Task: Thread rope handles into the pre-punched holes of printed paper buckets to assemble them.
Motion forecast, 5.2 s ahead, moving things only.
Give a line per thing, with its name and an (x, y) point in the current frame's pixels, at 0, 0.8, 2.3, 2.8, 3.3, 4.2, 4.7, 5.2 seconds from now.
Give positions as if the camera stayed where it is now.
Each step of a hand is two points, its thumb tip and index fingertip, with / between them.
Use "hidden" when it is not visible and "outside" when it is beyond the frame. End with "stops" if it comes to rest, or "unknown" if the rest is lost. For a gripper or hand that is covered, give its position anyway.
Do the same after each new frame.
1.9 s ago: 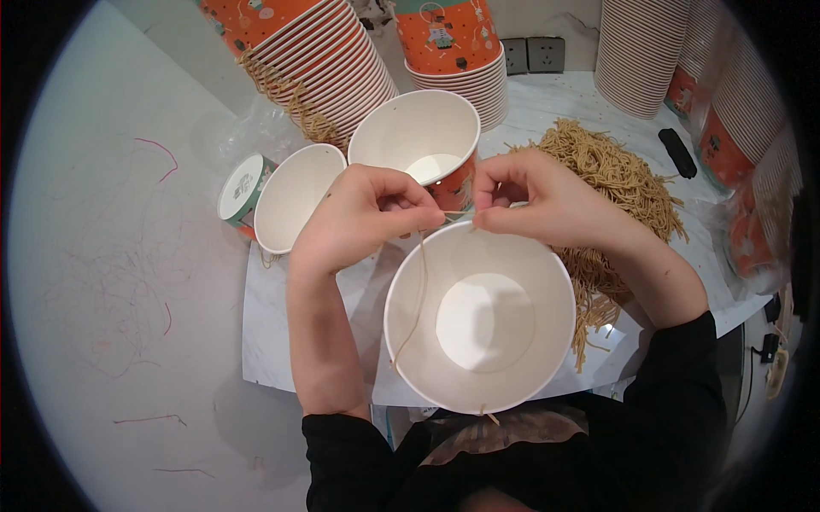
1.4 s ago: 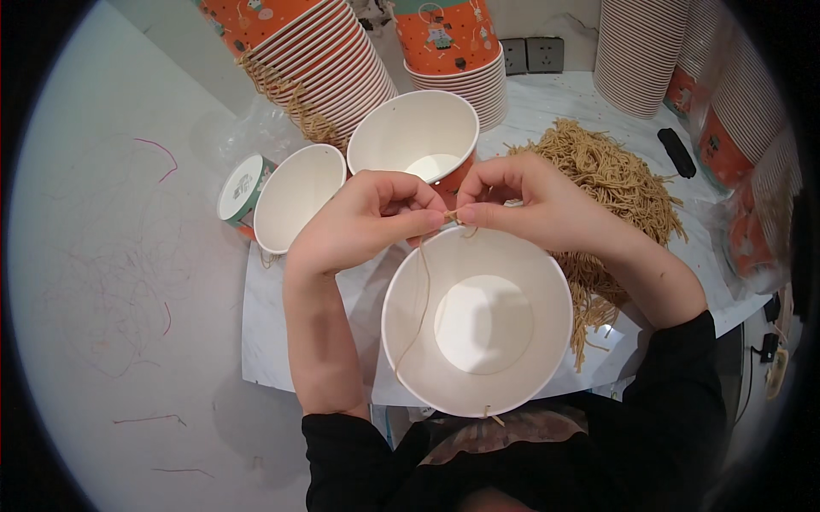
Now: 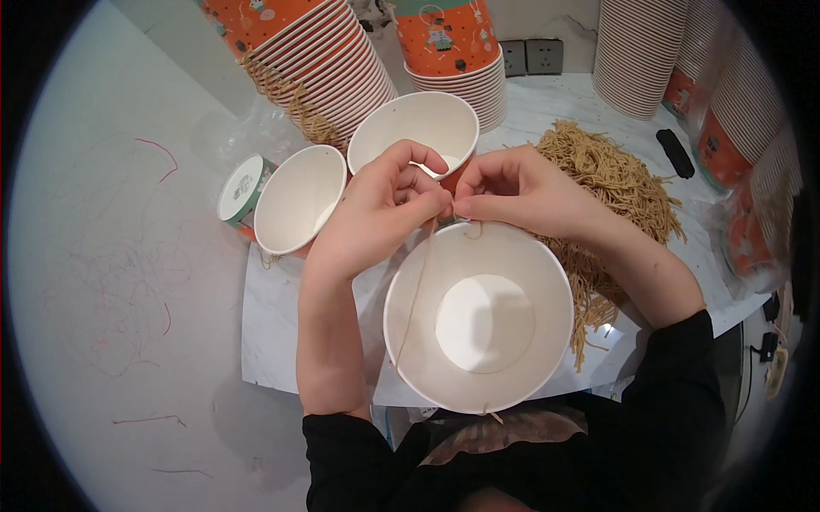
orange printed paper bucket: (479, 317) (479, 317) (470, 317) (468, 315) (469, 306) (254, 312) (215, 183) (193, 172)
tan rope handle: (418, 288) (422, 285) (400, 280) (404, 280) (407, 291) hidden hidden hidden
left hand: (443, 197)/(442, 176) (442, 193)/(428, 179) (396, 191)/(380, 184) (393, 196)/(382, 195) (477, 422)/(485, 374) (252, 358)/(250, 338) (204, 232)/(207, 215) (182, 234)/(181, 219)
right hand: (462, 209)/(460, 209) (465, 201)/(460, 210) (472, 225)/(471, 230) (477, 223)/(475, 222) (505, 153)/(499, 153) (529, 123)/(531, 122) (474, 242)/(460, 220) (432, 264)/(394, 236)

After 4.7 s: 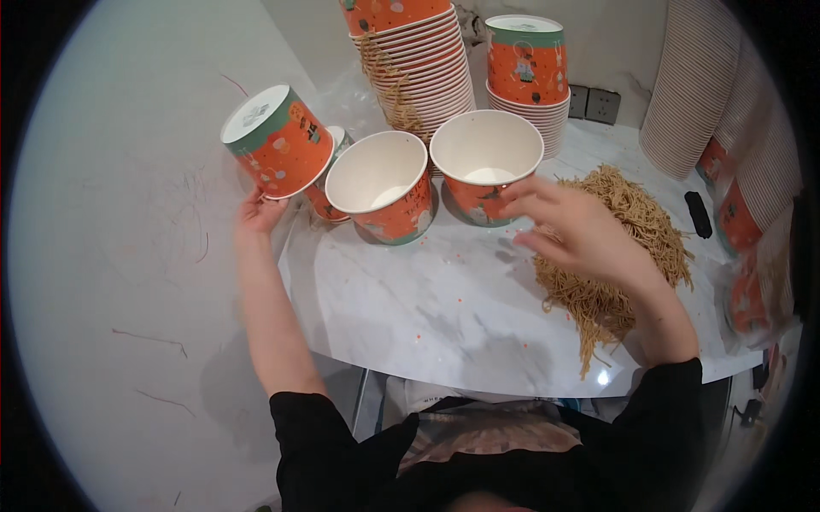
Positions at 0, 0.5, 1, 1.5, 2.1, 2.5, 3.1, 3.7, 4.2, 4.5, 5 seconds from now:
orange printed paper bucket: (278, 142) (265, 125) (229, 129) (283, 131) (300, 134) (315, 158) (337, 166) (331, 174) stops
orange printed paper bucket: (382, 186) (382, 186) (393, 211) (396, 222) (395, 225) (395, 225) (395, 225) (395, 225) (395, 225) (419, 218) (489, 222)
tan rope handle: hidden hidden (207, 242) hidden hidden hidden (328, 233) stops
tan rope handle: hidden hidden hidden hidden hidden hidden hidden hidden hidden (599, 233) (574, 216)
left hand: (259, 182)/(266, 168) (241, 176)/(245, 162) (219, 189)/(219, 173) (271, 176)/(271, 168) (300, 186)/(308, 181) (294, 201)/(296, 203) (306, 199)/(313, 205) (299, 207)/(302, 215) (309, 203)/(318, 192) (393, 241)/(403, 247) (458, 244)/(479, 219)
right hand: (524, 240)/(517, 219) (484, 252)/(460, 219) (418, 235)/(433, 218) (406, 226)/(420, 186) (279, 150)/(315, 69) (288, 174)/(328, 99) (321, 176)/(350, 108) (320, 159)/(329, 96) (612, 202)/(613, 196) (604, 225)/(606, 216) (585, 220)/(587, 213)

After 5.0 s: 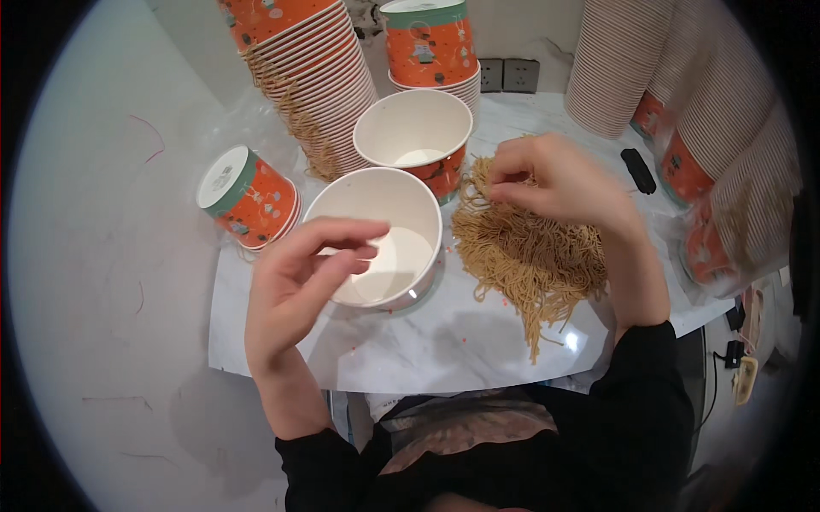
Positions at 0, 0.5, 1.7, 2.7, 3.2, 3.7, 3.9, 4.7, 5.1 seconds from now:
orange printed paper bucket: (377, 233) (377, 233) (370, 233) (414, 215) (435, 225) (467, 217) (466, 222) (464, 225) (460, 250)
tan rope handle: (488, 198) (463, 238) (504, 229) (461, 271) (481, 214) (479, 190) (485, 211) (484, 215) (489, 216)
left hand: (353, 259)/(372, 227) (419, 265)/(424, 251) (390, 315)/(403, 275) (374, 231)/(420, 170) (441, 247)/(455, 212) (466, 227)/(473, 183) (459, 224)/(467, 180) (471, 232)/(480, 193) (469, 219)/(479, 214)
right hand: (501, 201)/(503, 193) (501, 230)/(502, 219) (484, 240)/(486, 230) (478, 276)/(475, 262) (480, 234)/(483, 215) (490, 198)/(490, 179) (501, 211)/(497, 195) (498, 222)/(502, 206) (507, 219)/(507, 205)

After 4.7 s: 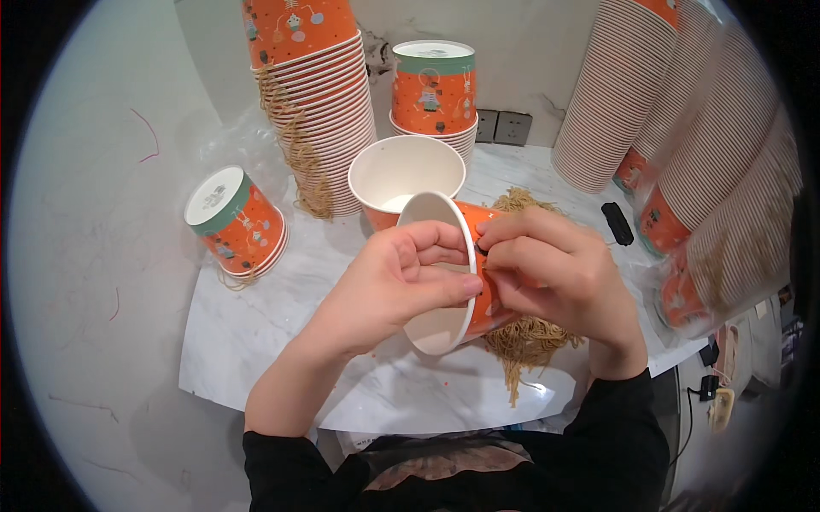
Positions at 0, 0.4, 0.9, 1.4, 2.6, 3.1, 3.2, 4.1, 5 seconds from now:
orange printed paper bucket: (466, 275) (459, 298) (467, 302) (459, 297) (464, 296) (467, 294) (467, 293) (467, 305) (468, 309)
tan rope handle: (486, 268) (490, 269) (487, 268) (479, 267) (490, 265) (468, 272) (460, 277) (497, 268) (469, 264)
left hand: (473, 283)/(481, 245) (469, 269)/(477, 265) (461, 274)/(461, 276) (455, 267)/(465, 259) (427, 263)/(443, 237) (456, 274)/(458, 279) (445, 285)/(440, 294) (468, 286)/(477, 288) (455, 259)/(441, 295)
right hand: (497, 275)/(504, 260) (506, 272)/(508, 259) (505, 271)/(499, 244) (495, 269)/(493, 259) (506, 267)/(487, 249) (520, 256)/(493, 243) (516, 256)/(489, 242) (524, 253)/(508, 234) (502, 291)/(489, 263)

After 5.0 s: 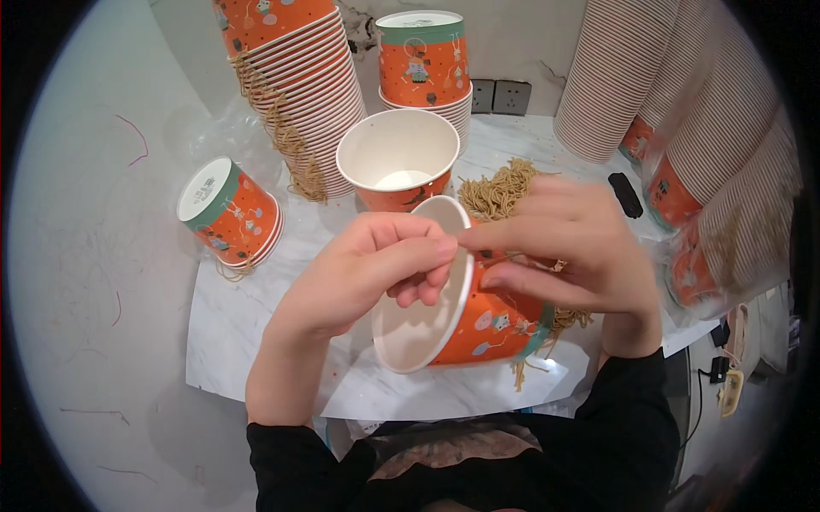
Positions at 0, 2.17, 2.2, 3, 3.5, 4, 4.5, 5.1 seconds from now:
orange printed paper bucket: (461, 294) (440, 330) (438, 332) (391, 352) (398, 340) (419, 350) (425, 347) (429, 343)
tan rope handle: (461, 244) (397, 267) (399, 266) (413, 261) (427, 248) (444, 262) (454, 243) (452, 245)
left hand: (446, 239)/(432, 279) (376, 277)/(365, 275) (375, 276)/(365, 274) (401, 267)/(393, 262) (426, 231)/(414, 248) (440, 260)/(443, 244) (449, 254)/(454, 236) (445, 234)/(448, 236)
right hand: (500, 273)/(482, 242) (495, 223)/(482, 209) (481, 232)/(460, 216) (445, 270)/(419, 250) (436, 257)/(442, 247) (440, 241)/(436, 240) (455, 223)/(452, 225) (490, 231)/(490, 223)

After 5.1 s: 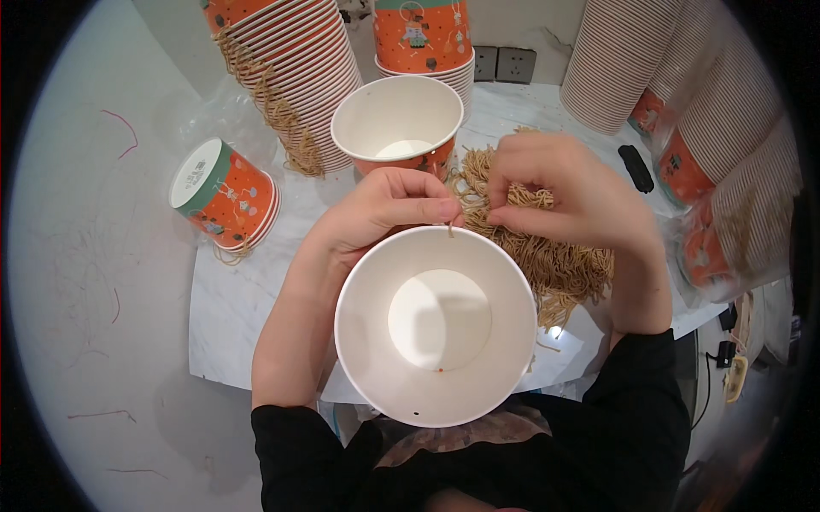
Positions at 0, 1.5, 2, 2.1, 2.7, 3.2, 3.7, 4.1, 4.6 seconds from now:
orange printed paper bucket: (436, 325) (442, 324) (452, 331) (454, 335) (459, 353) (457, 346) (450, 354) (444, 361) (458, 352)
tan rope handle: (459, 218) (457, 214) (466, 223) (468, 227) (462, 255) (457, 249) (442, 260) (438, 267) (446, 262)
left hand: (450, 206)/(454, 208) (454, 213)/(444, 178) (460, 220)/(452, 206) (461, 221)/(453, 209) (449, 252)/(456, 245) (457, 236)/(453, 240) (434, 240)/(440, 256) (432, 244)/(442, 262) (430, 262)/(439, 258)
right hand: (499, 202)/(500, 194) (463, 207)/(463, 201) (473, 215)/(474, 205) (476, 218)/(477, 207) (479, 241)/(479, 233) (481, 242)/(484, 233) (463, 257)/(468, 245) (463, 264)/(457, 256) (475, 266)/(452, 255)

